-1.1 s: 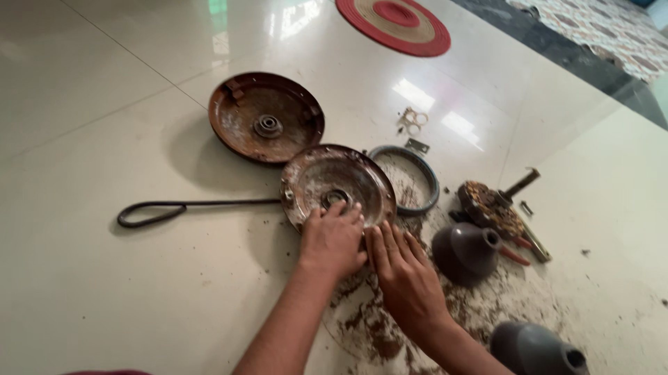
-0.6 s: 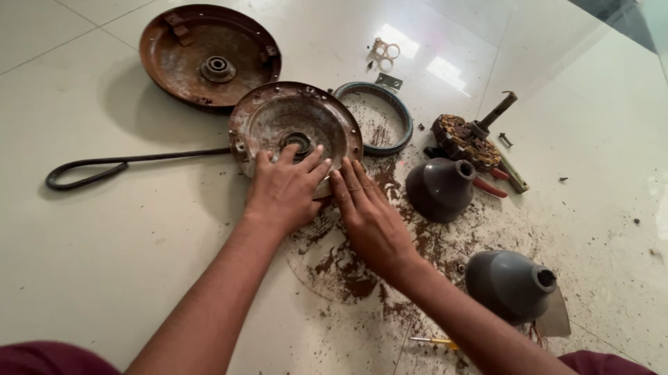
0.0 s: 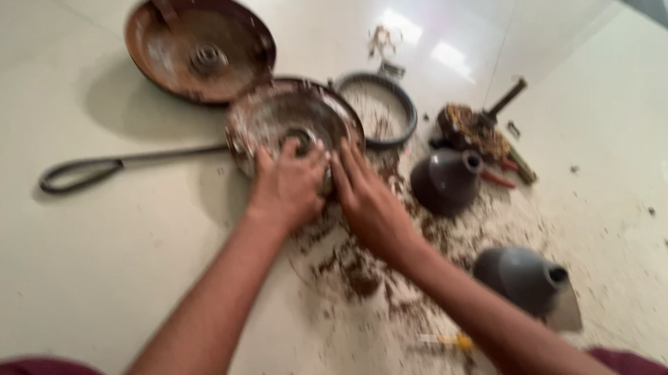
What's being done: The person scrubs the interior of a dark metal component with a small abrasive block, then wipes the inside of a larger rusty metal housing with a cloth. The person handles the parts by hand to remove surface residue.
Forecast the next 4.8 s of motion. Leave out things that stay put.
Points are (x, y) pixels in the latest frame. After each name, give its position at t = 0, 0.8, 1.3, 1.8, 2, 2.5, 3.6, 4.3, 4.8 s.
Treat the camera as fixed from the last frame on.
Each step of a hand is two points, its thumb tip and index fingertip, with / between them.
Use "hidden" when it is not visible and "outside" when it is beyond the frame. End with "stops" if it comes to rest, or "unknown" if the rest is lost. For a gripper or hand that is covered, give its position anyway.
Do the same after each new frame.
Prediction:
left hand: (317, 197)/(327, 150) (315, 180)/(325, 145) (319, 188)/(326, 153) (323, 188)/(327, 151) (323, 192)/(323, 159) (322, 200)/(328, 150) (334, 200)/(328, 161) (346, 196)/(331, 151) (333, 196)/(308, 190)
right hand: (358, 172)/(338, 146) (357, 182)/(345, 144) (363, 174)/(343, 143) (366, 172)/(347, 140) (362, 168)/(346, 136) (365, 173)/(344, 144) (377, 176)/(347, 146) (382, 185)/(362, 146) (364, 190)/(351, 158)

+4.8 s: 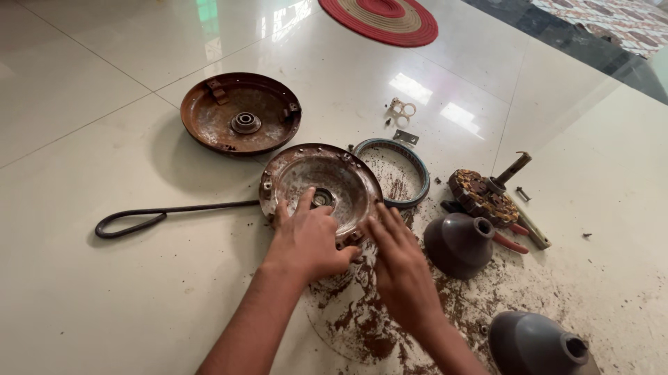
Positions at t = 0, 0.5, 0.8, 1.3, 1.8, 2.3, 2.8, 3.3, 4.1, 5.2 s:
round metal fan housing with worn grey interior: (320, 197) (327, 198) (333, 205) (344, 211) (342, 214) (340, 215) (353, 194) (350, 191) (317, 207) (340, 217)
small brown abrasive block: hidden hidden (385, 242) (375, 235) hidden hidden hidden hidden (331, 258) (339, 269)
left hand: (350, 253)/(325, 245) (296, 210)/(261, 170) (293, 207)/(272, 192) (301, 196)/(297, 165) (305, 191)/(301, 173) (301, 194)/(298, 172) (313, 177)/(306, 162) (317, 168)/(307, 163) (302, 183)/(284, 181) (315, 193)/(290, 185)
right hand: (380, 249)/(368, 218) (359, 268)/(334, 234) (400, 253)/(390, 230) (386, 251)/(380, 228) (381, 265)/(359, 244) (377, 272)/(355, 251) (391, 269)/(363, 235) (361, 268)/(339, 236) (357, 275)/(340, 251) (359, 284)/(349, 265)

